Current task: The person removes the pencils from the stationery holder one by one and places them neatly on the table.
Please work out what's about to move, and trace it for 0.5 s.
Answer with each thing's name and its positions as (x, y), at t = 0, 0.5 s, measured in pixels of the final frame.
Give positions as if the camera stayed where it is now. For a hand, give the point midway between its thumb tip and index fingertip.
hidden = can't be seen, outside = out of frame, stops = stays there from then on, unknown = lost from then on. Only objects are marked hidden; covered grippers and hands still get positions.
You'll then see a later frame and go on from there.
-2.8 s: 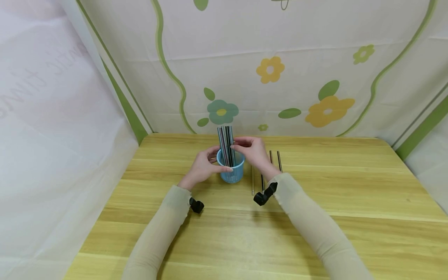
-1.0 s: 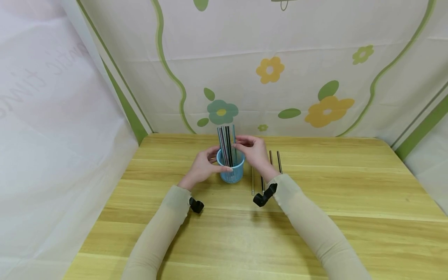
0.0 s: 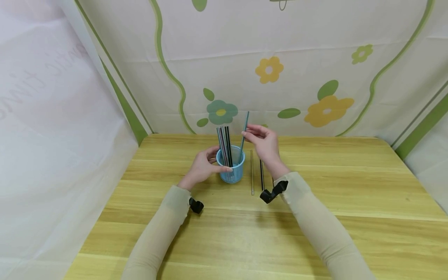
teal striped pencil: (243, 138) (255, 132)
right hand: (245, 129) (259, 120)

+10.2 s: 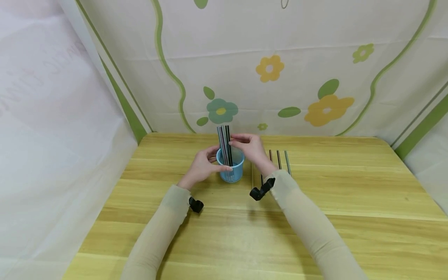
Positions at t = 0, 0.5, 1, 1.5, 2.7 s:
black striped pencil: (230, 147) (231, 146) (233, 145) (236, 142) (262, 125)
right hand: (230, 139) (230, 137) (233, 135) (238, 130) (269, 111)

